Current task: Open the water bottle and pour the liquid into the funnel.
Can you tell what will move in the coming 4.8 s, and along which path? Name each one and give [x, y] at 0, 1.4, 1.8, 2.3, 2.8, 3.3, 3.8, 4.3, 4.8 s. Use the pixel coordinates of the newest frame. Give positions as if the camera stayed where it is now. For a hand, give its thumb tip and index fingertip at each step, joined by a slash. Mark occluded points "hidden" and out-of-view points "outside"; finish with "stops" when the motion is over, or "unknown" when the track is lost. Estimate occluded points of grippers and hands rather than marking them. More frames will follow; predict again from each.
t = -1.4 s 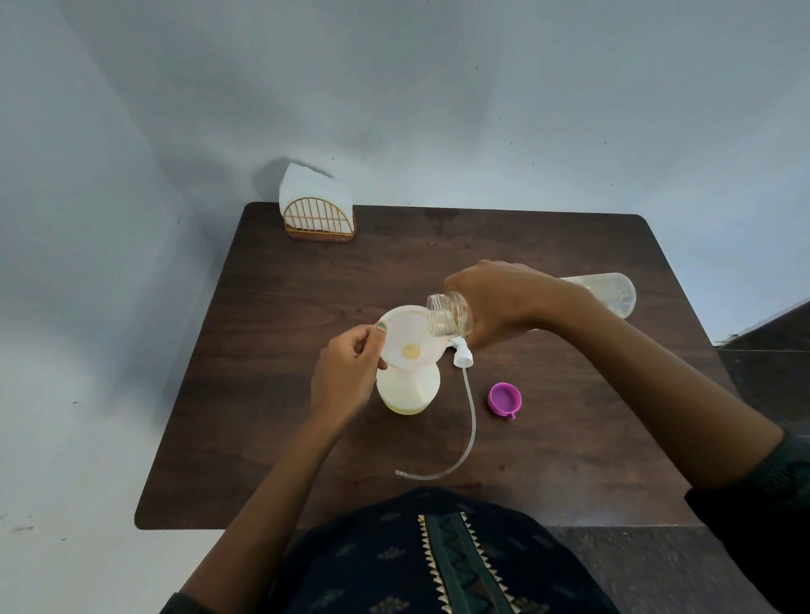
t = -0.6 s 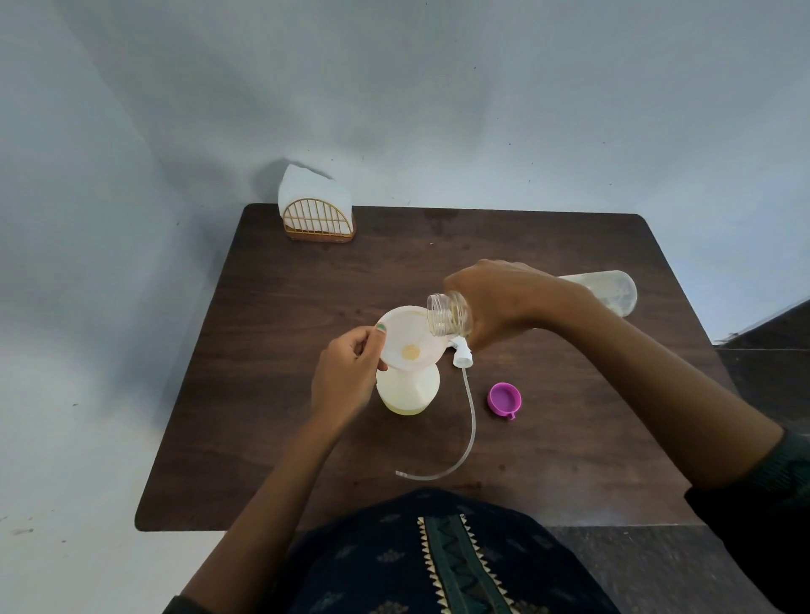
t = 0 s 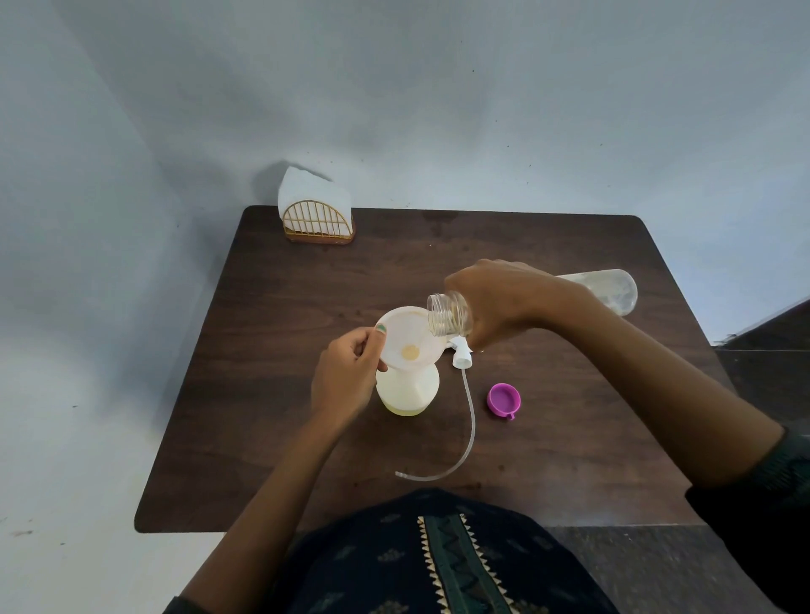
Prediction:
clear water bottle: [557, 299] [556, 300] [553, 299] [554, 298] [556, 295] [555, 294] [557, 301] [523, 340] [509, 284]
white plastic funnel: [410, 339] [408, 340] [406, 339] [408, 340] [408, 340] [408, 341] [408, 342] [408, 340] [415, 320]
left hand: [380, 325]/[391, 346] [376, 328]/[387, 352] [373, 328]/[383, 355] [374, 328]/[382, 358] [374, 329]/[384, 356] [374, 331]/[384, 359] [374, 334]/[384, 363] [377, 334]/[386, 365] [437, 309]/[426, 274]
right hand: [468, 342]/[468, 311] [460, 348]/[465, 312] [460, 348]/[463, 311] [468, 342]/[457, 310] [464, 342]/[460, 309] [465, 340]/[458, 306] [471, 344]/[462, 314] [453, 356]/[457, 325] [459, 263]/[462, 237]

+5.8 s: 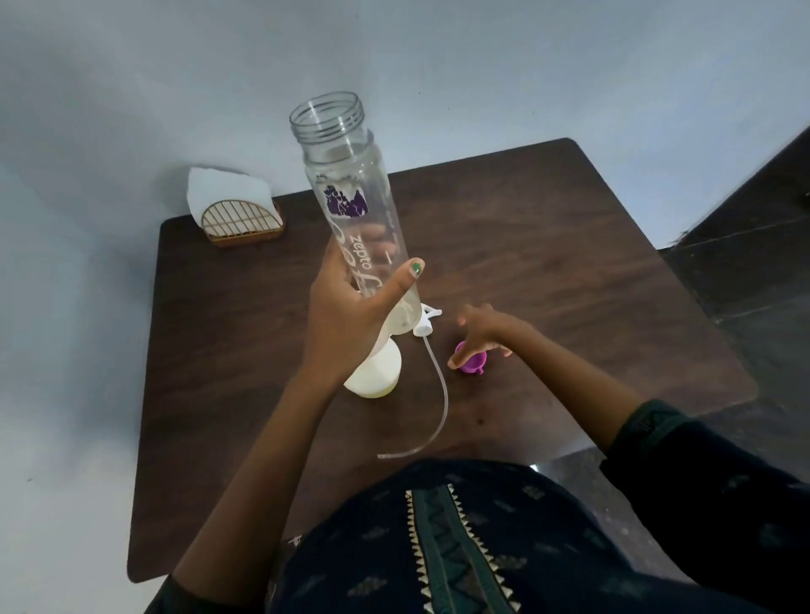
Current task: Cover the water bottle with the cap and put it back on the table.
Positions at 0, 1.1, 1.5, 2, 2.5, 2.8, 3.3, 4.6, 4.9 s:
clear water bottle: [359, 222] [355, 116] [337, 110] [348, 135] [341, 145] [334, 149] [335, 155] [331, 180] [312, 159]
purple bottle cap: [472, 360] outside outside outside outside outside outside [311, 99] [297, 109]
left hand: [417, 261]/[383, 236] [409, 145]/[371, 127] [390, 134]/[350, 112] [389, 156]/[350, 132] [382, 165]/[341, 147] [373, 173]/[336, 149] [375, 178]/[334, 153] [368, 207]/[341, 187] [342, 182]/[314, 150]
right hand: [452, 368]/[463, 324] outside outside outside outside outside outside [310, 135]/[298, 89] [309, 145]/[295, 104]

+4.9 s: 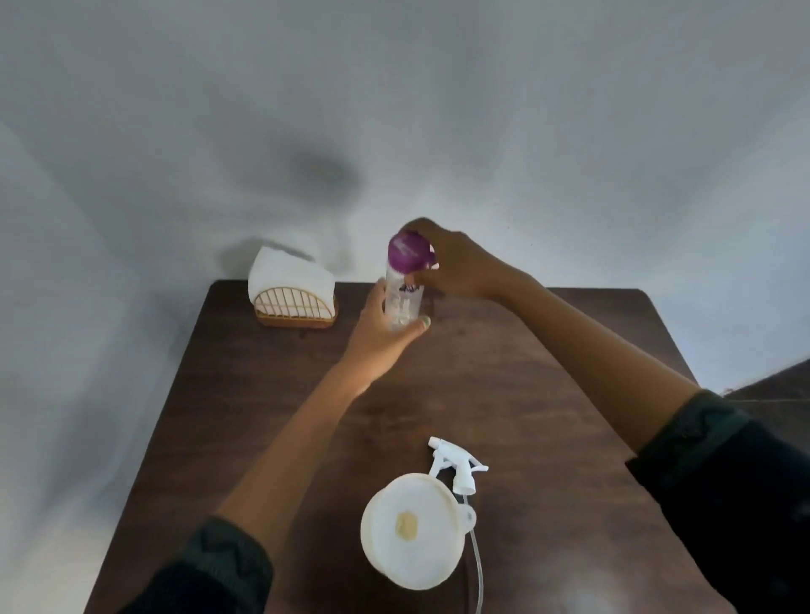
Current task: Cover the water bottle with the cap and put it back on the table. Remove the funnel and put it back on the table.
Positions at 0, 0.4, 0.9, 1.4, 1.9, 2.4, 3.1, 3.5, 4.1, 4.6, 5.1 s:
clear water bottle: [404, 292] [385, 273] [388, 274] [391, 269] [394, 276] stops
purple bottle cap: [409, 252] [387, 233] [389, 230] [394, 227] [399, 232] stops
white plastic funnel: [415, 530] [415, 530] [415, 530] [415, 530] [415, 530] [412, 532] [421, 543] [430, 543] [445, 479] [463, 359] [448, 313]
translucent spray bottle: [384, 526] [384, 526] [384, 526] [384, 526] [384, 526] [406, 523] [411, 532] [414, 531] [405, 529] stops
left hand: [429, 324]/[407, 280] [415, 292]/[375, 258] [413, 294]/[375, 258] [414, 299]/[376, 263] [370, 443]/[382, 414] [403, 567]/[391, 511] [413, 572]/[398, 516] [415, 567]/[396, 510] [399, 468]/[401, 448] [436, 371]/[433, 331] [443, 336]/[421, 297]
right hand: [407, 283]/[402, 236] [383, 257]/[388, 221] [384, 259]/[392, 215] [412, 239]/[427, 195] [425, 393]/[421, 348] [443, 501]/[422, 464] [454, 517]/[438, 490] [470, 509]/[451, 487] [482, 446]/[464, 417] [467, 395]/[488, 331] [452, 351]/[470, 300]

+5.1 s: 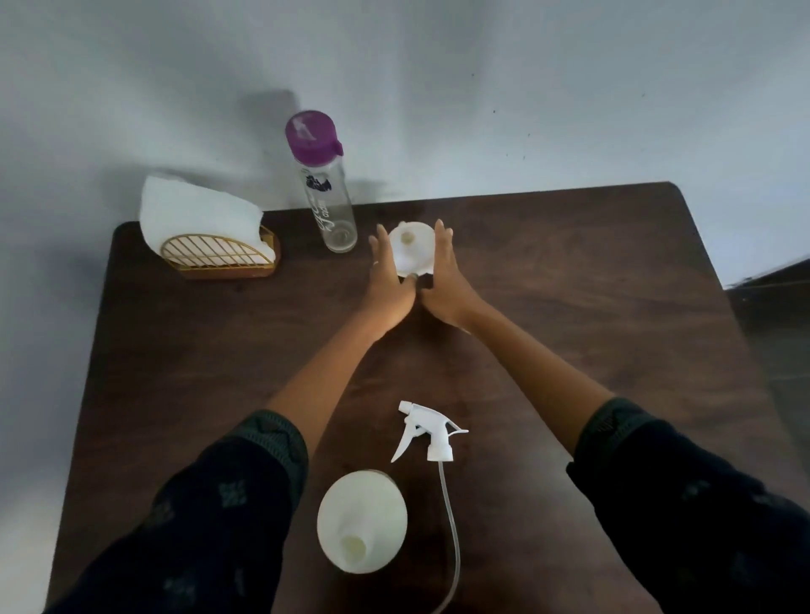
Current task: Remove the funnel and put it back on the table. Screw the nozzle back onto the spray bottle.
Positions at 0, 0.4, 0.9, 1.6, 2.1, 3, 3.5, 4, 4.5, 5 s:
white plastic funnel: [413, 248] [408, 229] [402, 245] stops
white spray nozzle with tube: [429, 425] [429, 425] [429, 425] [434, 416] [492, 342] [593, 345] [525, 347] [416, 398] [360, 487] [342, 485]
translucent spray bottle: [362, 520] [362, 520] [362, 520] [362, 520] [362, 520] [378, 547] [372, 541] [378, 531] stops
left hand: [409, 277]/[378, 227] [404, 252]/[367, 208] [345, 368]/[341, 333] outside outside [354, 598]/[380, 571] outside/[376, 566] [371, 594]/[364, 546] [362, 577]/[350, 505] [366, 590]/[348, 503]
right hand: [421, 295]/[442, 225] [424, 275]/[447, 205] [453, 366]/[467, 334] [438, 448]/[469, 425] [496, 382]/[519, 383] [574, 345]/[591, 365] [489, 351]/[513, 371] [354, 486]/[423, 423] [337, 577]/[349, 529] [338, 577]/[356, 537]

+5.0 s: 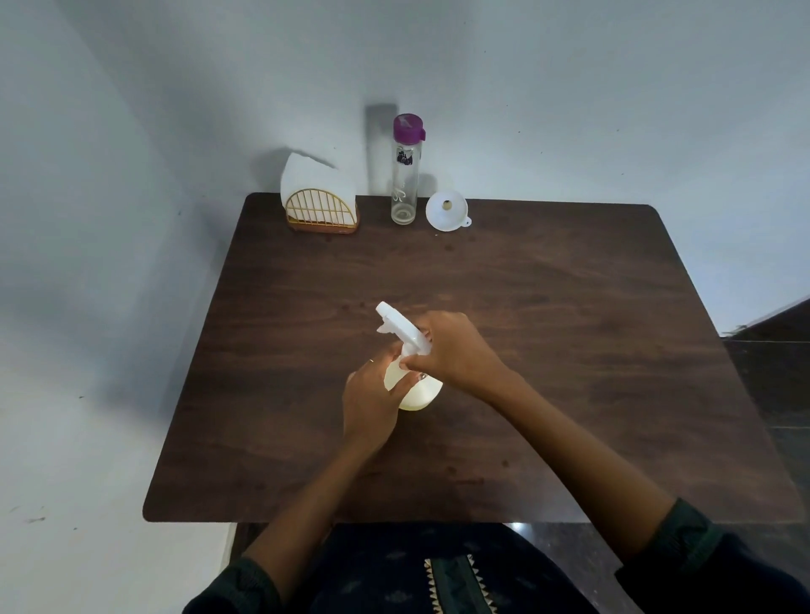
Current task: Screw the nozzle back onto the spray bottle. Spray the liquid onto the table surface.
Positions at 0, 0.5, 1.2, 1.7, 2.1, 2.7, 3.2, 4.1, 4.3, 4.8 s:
white spray nozzle with tube: [402, 327] [409, 333] [413, 329] [419, 333] [419, 332] [420, 333] [430, 333] [463, 322] [445, 329] [503, 320]
translucent spray bottle: [415, 386] [405, 385] [413, 385] [414, 387] [415, 386] [415, 384] [414, 389] [513, 413] [507, 411] [546, 418]
left hand: [419, 366]/[404, 343] [414, 363]/[404, 344] [419, 362]/[405, 346] [419, 367]/[410, 345] [422, 366]/[410, 346] [421, 367]/[409, 347] [423, 366]/[421, 349] [512, 378]/[499, 367] [502, 373]/[486, 361] [549, 374]/[524, 361]
right hand: [402, 360]/[413, 344] [400, 358]/[406, 353] [406, 365]/[411, 343] [408, 360]/[415, 345] [410, 365]/[410, 341] [415, 366]/[419, 345] [392, 361]/[441, 326] [442, 313]/[437, 340] [419, 320]/[433, 353] [485, 308]/[476, 338]

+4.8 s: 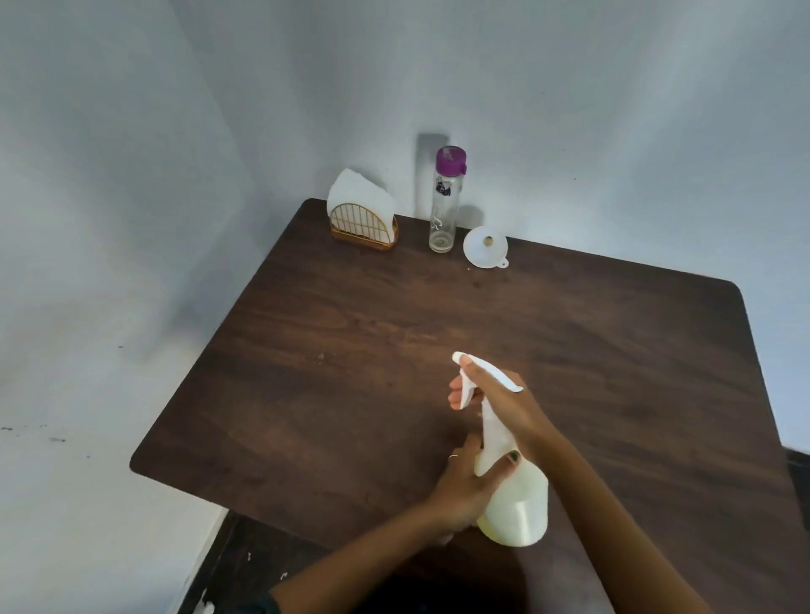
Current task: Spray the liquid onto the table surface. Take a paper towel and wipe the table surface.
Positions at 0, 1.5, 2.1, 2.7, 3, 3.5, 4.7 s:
white spray nozzle with tube: [485, 373] [495, 327] [541, 208] [551, 177] [547, 184] [549, 182] [487, 172]
translucent spray bottle: [513, 494] [493, 426] [521, 279] [536, 227] [533, 234] [534, 233] [462, 222]
left hand: [519, 447]/[502, 424] [499, 402]/[498, 373] [538, 284]/[522, 250] [554, 253]/[530, 212] [552, 263]/[526, 221] [542, 262]/[518, 225] [305, 249]/[307, 228]
right hand: [464, 357]/[453, 385] [473, 369]/[497, 355] [525, 256]/[535, 243] [542, 212]/[547, 208] [539, 221]/[542, 218] [538, 230]/[555, 215] [339, 261]/[334, 248]

